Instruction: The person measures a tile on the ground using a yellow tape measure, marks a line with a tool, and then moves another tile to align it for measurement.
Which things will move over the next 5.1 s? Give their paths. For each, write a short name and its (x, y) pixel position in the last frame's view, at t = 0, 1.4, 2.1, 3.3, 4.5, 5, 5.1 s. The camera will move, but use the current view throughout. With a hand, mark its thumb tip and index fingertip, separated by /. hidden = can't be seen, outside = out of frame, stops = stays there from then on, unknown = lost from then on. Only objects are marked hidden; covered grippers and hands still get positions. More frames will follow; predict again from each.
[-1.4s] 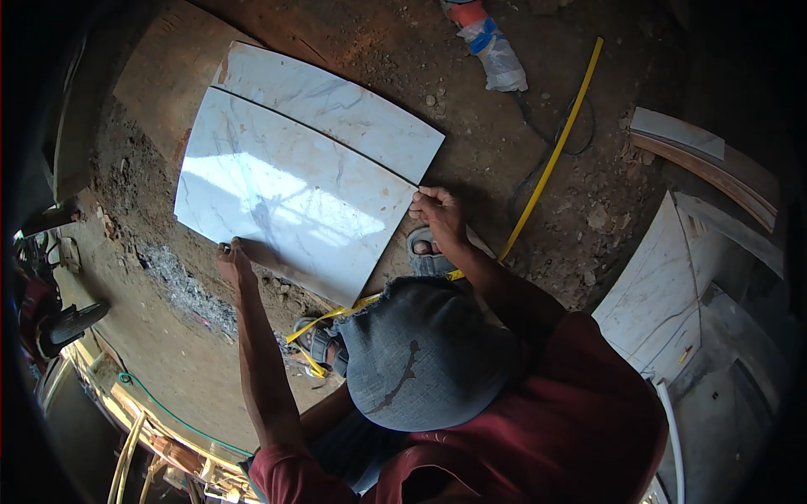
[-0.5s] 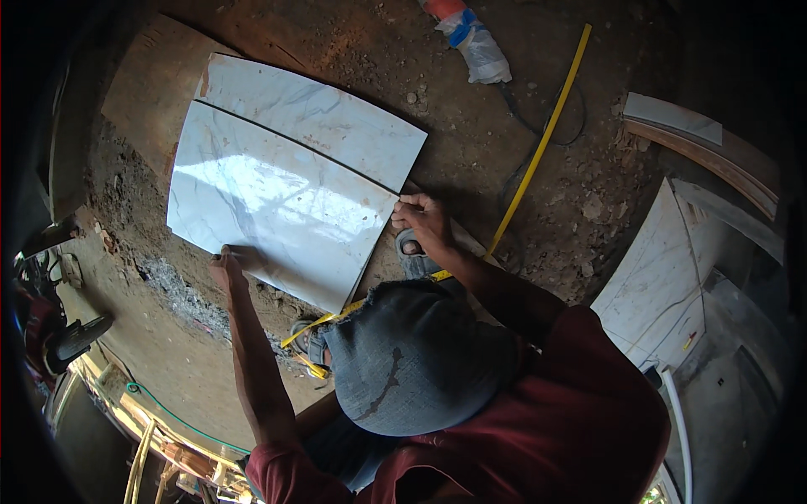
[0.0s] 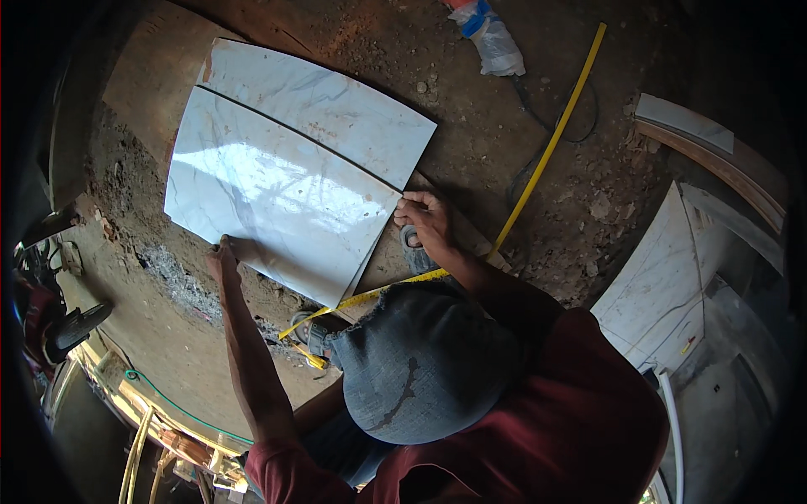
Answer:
smaller white marble-pattern tile: (275, 193) (277, 189) (271, 186) (269, 189) (282, 174) (274, 179) (276, 178)
left hand: (221, 234)/(227, 241) (235, 233)/(241, 247) (239, 232)/(241, 241) (179, 208)/(173, 196) (172, 212)/(172, 202) (174, 212)/(176, 201) (176, 209)/(179, 198)
right hand: (401, 199)/(403, 195) (410, 183)/(412, 178) (417, 181)/(415, 173) (427, 173)/(431, 163) (429, 169)/(433, 163) (435, 162)/(438, 152) (437, 162)/(440, 152)

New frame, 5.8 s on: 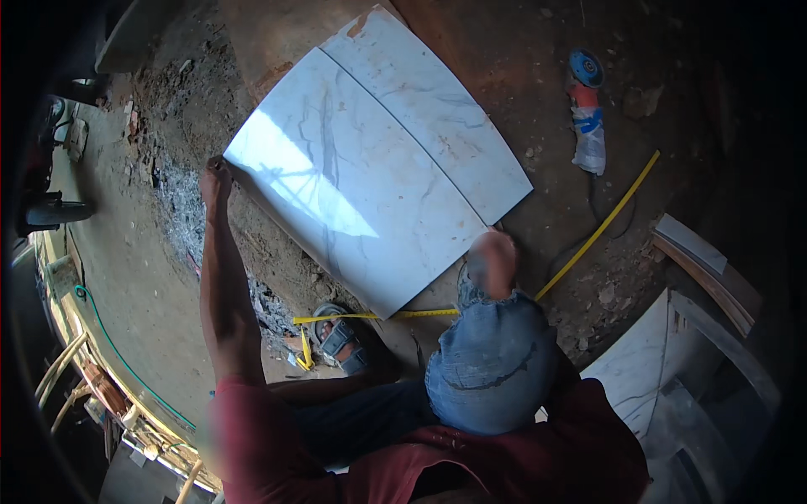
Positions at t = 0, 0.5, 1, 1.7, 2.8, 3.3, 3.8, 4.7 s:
smaller white marble-pattern tile: (351, 179) (351, 193) (339, 193) (340, 186) (334, 158) (340, 206) stops
yellow tape measure: (429, 312) (429, 312) (429, 312) (429, 312) (429, 312) (401, 320) (426, 314) (482, 247)
left hand: (224, 157)/(225, 153) (225, 165)/(214, 161) (235, 172)/(224, 171) (244, 168)/(241, 170) (240, 137)/(217, 135) (237, 143)/(225, 136) (387, 326)/(394, 288) (384, 304)/(386, 265)
right hand: (488, 234)/(488, 227) (473, 246)/(471, 241) (472, 243)/(474, 240) (474, 239)/(478, 235) (469, 218)/(463, 208) (441, 327)/(428, 312) (461, 316)/(437, 300) (393, 271)/(398, 257)

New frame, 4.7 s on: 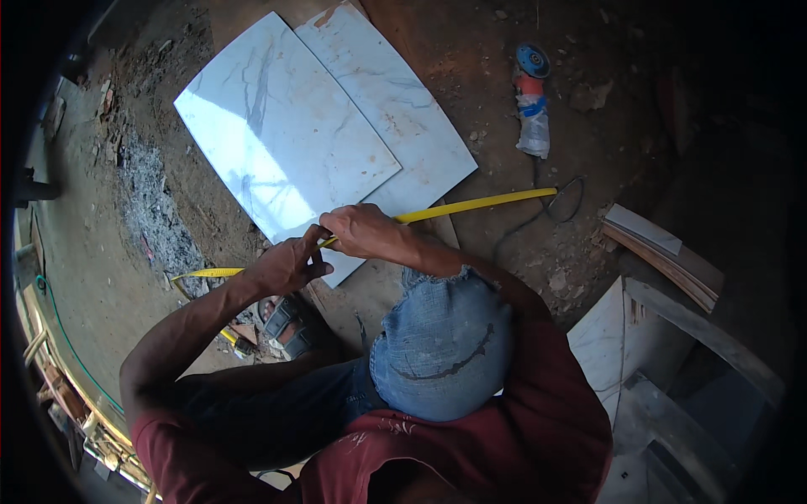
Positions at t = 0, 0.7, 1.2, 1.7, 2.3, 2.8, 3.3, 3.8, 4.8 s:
yellow tape measure: (422, 214) (296, 267) (302, 266) (317, 269) (328, 261) (338, 254) (333, 260) (235, 155) (228, 119)
left hand: (324, 273)/(328, 235) (256, 306)/(259, 306) (303, 291)/(301, 289) (323, 288)/(324, 288) (330, 293)/(332, 292) (325, 291)/(326, 292) (329, 287)/(332, 289) (228, 199)/(232, 207) (226, 163)/(226, 167)
right hand: (334, 242)/(340, 228) (476, 211)/(482, 206) (402, 230)/(397, 218) (443, 203)/(433, 190) (453, 189)/(448, 179) (454, 194)/(454, 189) (457, 188)/(458, 185) (382, 84)/(383, 78) (356, 58)/(357, 55)

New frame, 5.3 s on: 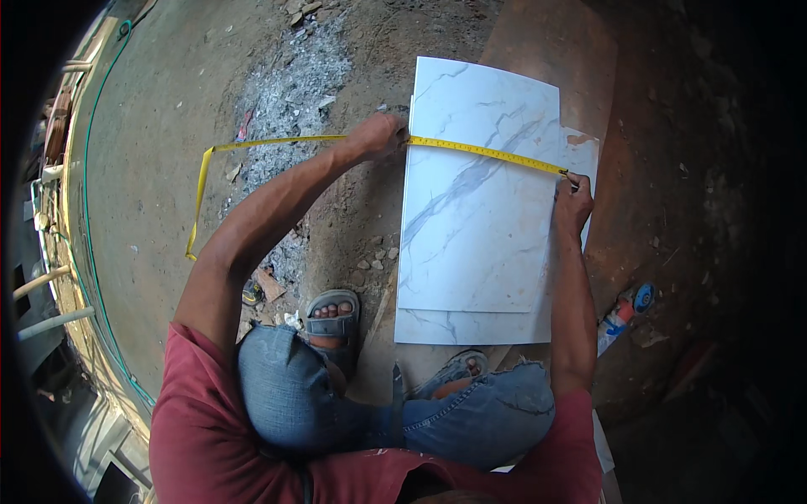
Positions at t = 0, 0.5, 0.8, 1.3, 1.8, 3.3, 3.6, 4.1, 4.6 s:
yellow tape measure: (467, 149) (463, 114) (461, 114) (465, 118) (467, 115) (475, 122) (400, 200) (258, 196) (332, 262)
left hand: (397, 133)/(397, 134) (399, 103)/(401, 104) (399, 100)/(400, 101) (403, 100)/(396, 101) (404, 97)/(398, 97) (402, 105)/(395, 106) (326, 177)/(314, 180) (205, 225)/(198, 233) (281, 128)/(274, 113)
right hand: (566, 177)/(567, 174) (564, 140)/(566, 138) (567, 141)/(569, 138) (566, 145)/(568, 141) (567, 146)/(569, 139) (566, 151)/(567, 148) (536, 245)/(539, 237) (505, 321)/(517, 313) (504, 306)/(527, 296)

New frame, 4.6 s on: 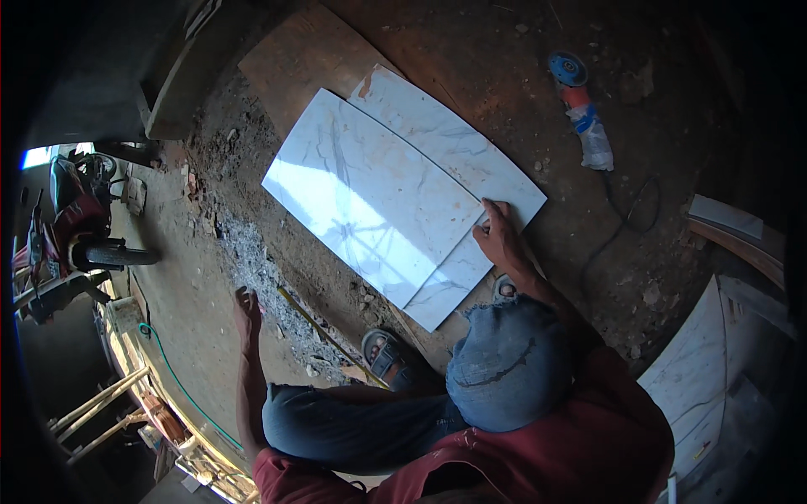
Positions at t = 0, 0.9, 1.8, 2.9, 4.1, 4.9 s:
smaller white marble-pattern tile: (368, 197) (375, 197) (373, 204) (385, 215) (391, 216) (400, 213)
left hand: (250, 292)/(243, 289) (292, 206)/(286, 208) (274, 186)/(269, 182) (274, 190)/(275, 190) (280, 185)/(279, 186) unknown
right hand: (473, 226)/(481, 199) (474, 227)/(478, 207) (489, 236)/(490, 223) (504, 244)/(505, 236) (508, 243)/(512, 240) (513, 244)/(519, 243)

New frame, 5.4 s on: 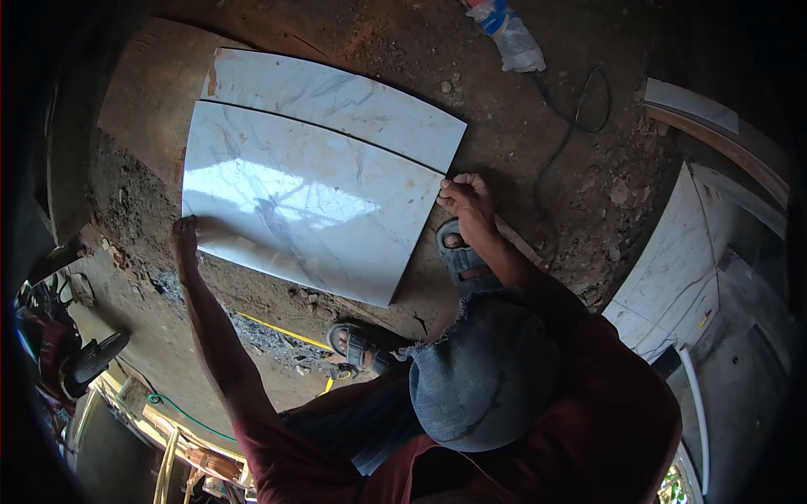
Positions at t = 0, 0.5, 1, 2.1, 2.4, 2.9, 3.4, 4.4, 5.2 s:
smaller white marble-pattern tile: (306, 199) (304, 198) (306, 201) (303, 205) (309, 197) (306, 195) (298, 190) (278, 168) (256, 107)
larger white marble-pattern tile with chipped corner: (335, 105) (335, 105) (335, 105) (335, 105) (335, 105) (335, 105) (339, 95) (327, 70) (331, 19)
left hand: (189, 216)/(188, 214) (189, 216)/(187, 215) (192, 217)/(192, 217) (190, 223)/(189, 222) (193, 218)/(191, 219) (197, 215)/(189, 213) (256, 236)/(232, 251) (248, 213)/(239, 227) (206, 159)/(193, 166)
right hand: (448, 180)/(455, 177) (446, 178)/(447, 169) (447, 185)/(448, 175) (449, 185)/(448, 179) (451, 185)/(452, 179) (453, 182)/(455, 172) (448, 148)/(454, 135) (427, 125)/(433, 113) (390, 80)/(400, 76)

